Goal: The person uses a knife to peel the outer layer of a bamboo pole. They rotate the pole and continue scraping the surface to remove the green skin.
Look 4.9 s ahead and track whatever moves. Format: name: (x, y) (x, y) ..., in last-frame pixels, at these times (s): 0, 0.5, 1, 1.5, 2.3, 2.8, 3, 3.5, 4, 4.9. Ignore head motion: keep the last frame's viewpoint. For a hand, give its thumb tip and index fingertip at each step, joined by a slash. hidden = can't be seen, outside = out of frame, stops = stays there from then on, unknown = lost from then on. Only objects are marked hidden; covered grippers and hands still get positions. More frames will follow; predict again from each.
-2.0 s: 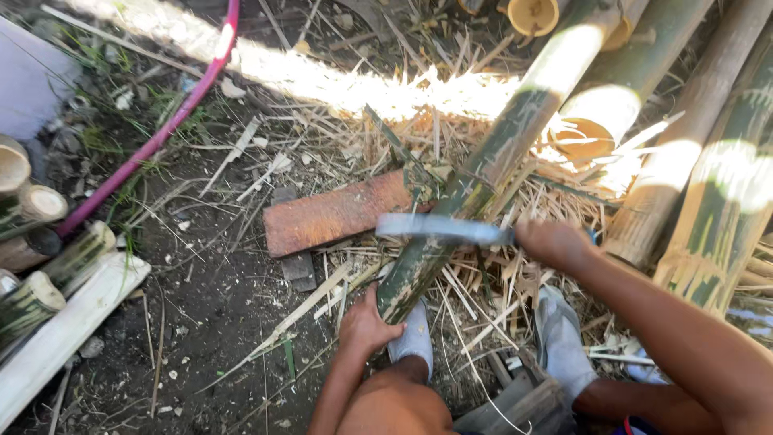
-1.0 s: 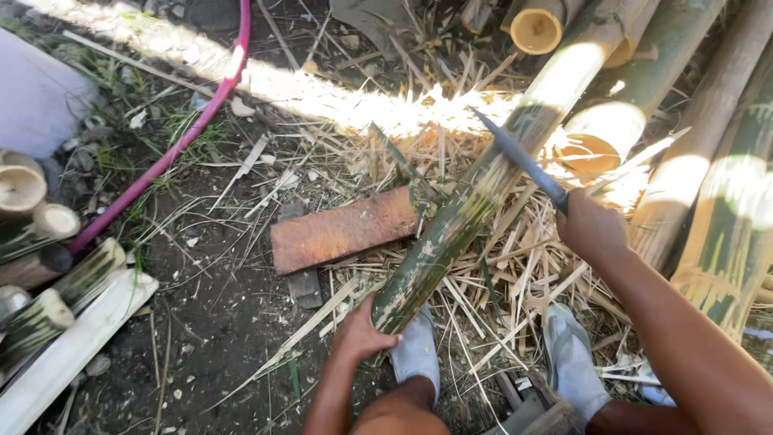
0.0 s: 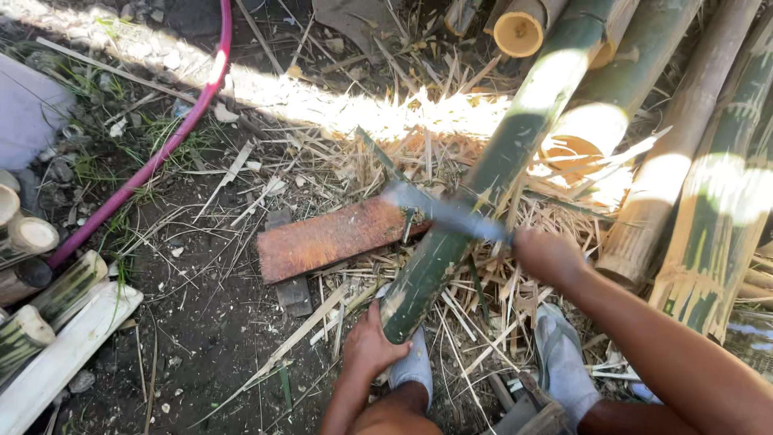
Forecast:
long knife with dark handle: (473, 225) (484, 215) (483, 204) (565, 154) (478, 207) (464, 258) (541, 143) (461, 266) (499, 188) (449, 260)
bamboo pole with green skin: (495, 169) (490, 178) (489, 179) (479, 187) (482, 195) (482, 193) (484, 191) (480, 187) (475, 192) (486, 180)
left hand: (409, 343)/(371, 295) (402, 345)/(373, 294) (400, 347)/(381, 295) (391, 343)/(370, 290) (414, 354)/(377, 307) (413, 348)/(376, 302) (414, 349)/(378, 303) (411, 338)/(374, 293) (407, 347)/(377, 297) (401, 344)/(373, 293)
right hand: (517, 246)/(530, 244) (526, 236)/(535, 231) (524, 232)/(539, 236) (569, 207)/(586, 213) (517, 235)/(529, 230) (515, 260)/(517, 250) (550, 191)/(562, 193) (511, 257)/(517, 249) (523, 232)/(533, 232) (504, 259)/(508, 254)

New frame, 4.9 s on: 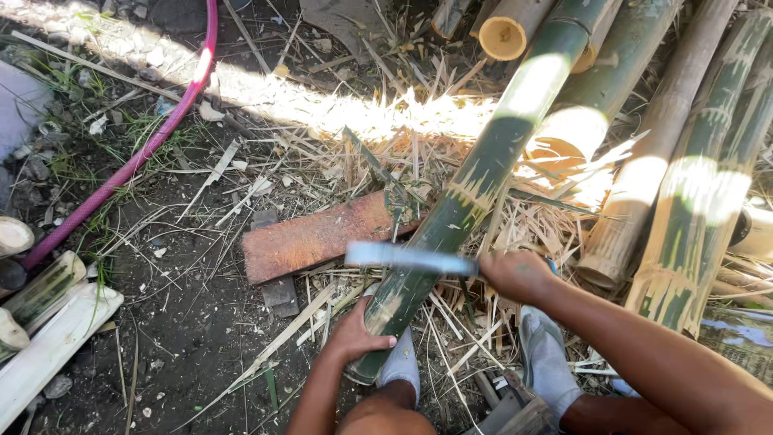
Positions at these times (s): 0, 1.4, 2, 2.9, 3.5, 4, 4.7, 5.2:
long knife with dark handle: (441, 262) (486, 188) (569, 141) (429, 301) (446, 288) (477, 205) (495, 191) (441, 312)
bamboo pole with green skin: (477, 184) (452, 209) (448, 229) (450, 230) (452, 227) (453, 228) (456, 247) (453, 264)
left hand: (394, 346)/(366, 295) (373, 371)/(334, 328) (377, 370)/(341, 327) (382, 363)/(349, 324) (384, 365)/(350, 323) (381, 377)/(349, 335) (428, 330)/(384, 281) (402, 370)/(365, 318)
right hand: (495, 261)/(499, 255) (517, 223)/(531, 218) (581, 173)/(600, 170) (476, 300)/(479, 294) (492, 289)/(505, 282) (513, 232)/(522, 232) (524, 237)/(542, 227) (481, 311)/(507, 309)

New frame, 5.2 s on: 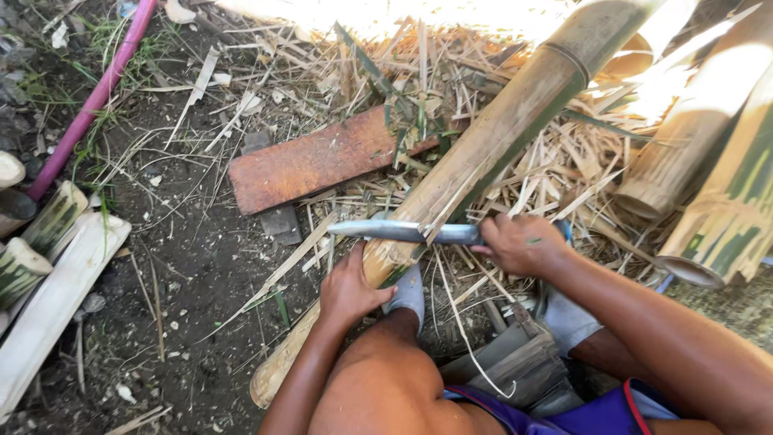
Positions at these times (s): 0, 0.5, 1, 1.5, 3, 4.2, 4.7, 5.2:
long knife with dark handle: (437, 233) (461, 163) (472, 151) outside (489, 71) (458, 204) (550, 22) (486, 119)
bamboo pole with green skin: (453, 181) (427, 187) (429, 189) (428, 188) (411, 187) (420, 210) (414, 216) (409, 212)
left hand: (394, 290)/(358, 239) (376, 308)/(342, 256) (398, 278)/(362, 234) (400, 272)/(363, 227) (377, 260)/(365, 229) (401, 285)/(365, 240) (397, 286)/(374, 239) (400, 285)/(361, 235)
right hand: (480, 233)/(510, 231) (506, 197)/(512, 195) (515, 160)/(539, 168) (647, 49)/(659, 74) (520, 112)/(541, 117) (515, 186)/(526, 179) (578, 74)/(608, 75) (520, 148)/(538, 159)

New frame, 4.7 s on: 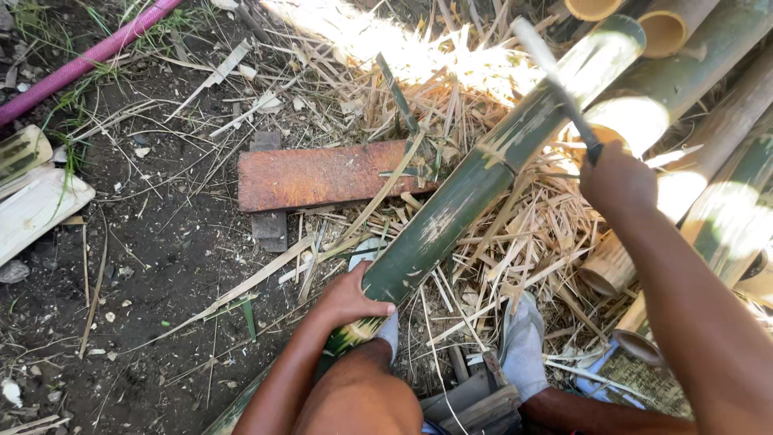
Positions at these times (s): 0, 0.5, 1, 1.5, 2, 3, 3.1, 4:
long knife with dark handle: (571, 109) (498, 175) (490, 175) (455, 222) (536, 118) (499, 181) (494, 178) (523, 150)
bamboo pole with green skin: (417, 248) (415, 243) (414, 241) (413, 244) (414, 233) (419, 241) (418, 233) (374, 234)
left hand: (390, 313)/(370, 262) (393, 313)/(360, 256) (391, 311)/(365, 258) (387, 307)/(374, 258) (386, 301)/(377, 256) (352, 299)/(373, 282) (348, 293)/(369, 281) (360, 284)/(329, 223)
right hand: (587, 157)/(610, 164) (524, 207)/(536, 221) (521, 202)/(539, 207) (514, 214)/(526, 215) (558, 163)/(568, 175) (547, 218)/(562, 208) (541, 228)/(552, 211) (545, 200)/(566, 188)

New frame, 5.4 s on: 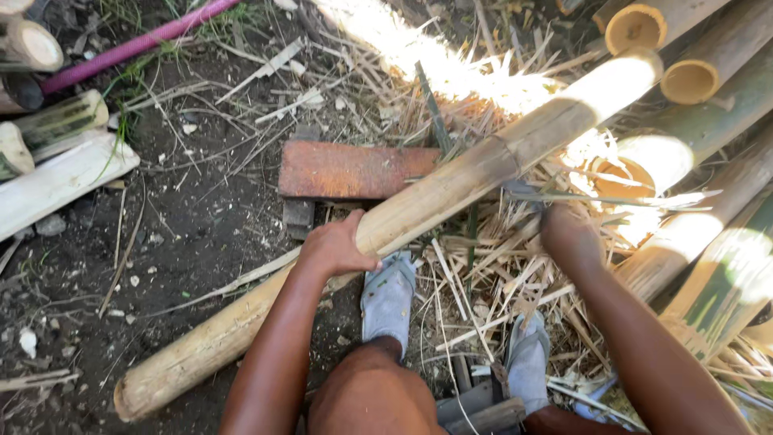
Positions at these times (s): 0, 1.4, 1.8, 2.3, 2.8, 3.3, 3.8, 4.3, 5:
long knife with dark handle: (524, 193) (605, 179) (622, 189) (476, 243) (554, 199) (546, 204) (580, 162) (507, 244) (508, 245)
bamboo pole with green skin: (389, 230) (378, 226) (377, 227) (399, 257) (396, 255) (397, 257) (396, 254) (399, 270) (401, 276)
left hand: (375, 270)/(360, 213) (367, 257)/(366, 214) (369, 265)/(364, 218) (388, 293)/(367, 240) (389, 291)/(371, 234) (391, 291)/(371, 231) (387, 290)/(370, 232) (387, 315)/(361, 260) (387, 320)/(363, 264)
right hand: (540, 212)/(555, 216) (595, 231)/(612, 238) (599, 239)/(615, 247) (536, 260)/(545, 255) (566, 246)/(579, 251) (573, 235)/(579, 241) (585, 222)/(603, 225) (541, 283)/(551, 282) (545, 286)/(557, 282)

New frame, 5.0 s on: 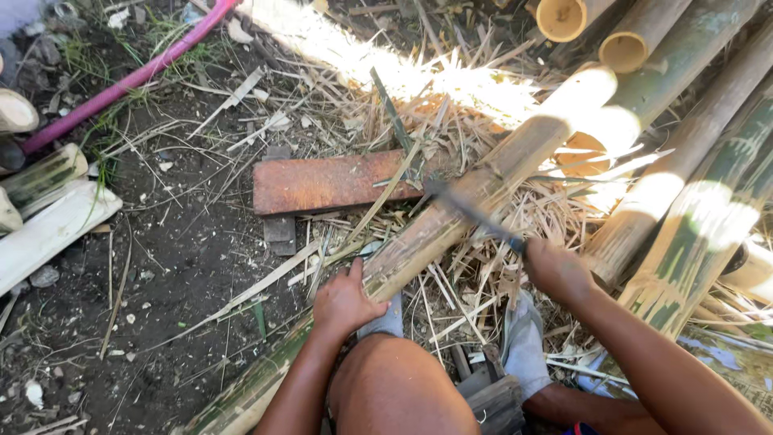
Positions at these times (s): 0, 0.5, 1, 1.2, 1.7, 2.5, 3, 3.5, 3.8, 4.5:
long knife with dark handle: (489, 224) (530, 201) (523, 179) (434, 227) (450, 166) (462, 193) (537, 126) (427, 214) (571, 124) (584, 165)
bamboo pole with green skin: (393, 266) (388, 263) (362, 244) (370, 232) (374, 223) (370, 221) (375, 220) (373, 219) (377, 226) (396, 231)
left hand: (386, 308)/(355, 260) (383, 307)/(352, 260) (341, 294)/(316, 236) (336, 286)/(311, 234) (334, 281)/(307, 228) (344, 271)/(316, 224) (340, 276)/(313, 227) (340, 274)/(313, 222) (345, 280)/(316, 236) (346, 293)/(319, 251)
right hand: (529, 255)/(540, 250) (539, 226)/(551, 228) (536, 233)/(556, 225) (477, 255)/(482, 243) (486, 214)/(497, 215) (487, 215)/(492, 210) (548, 166)/(558, 169) (486, 220)/(496, 217) (559, 170)/(576, 169) (543, 198)/(527, 210)

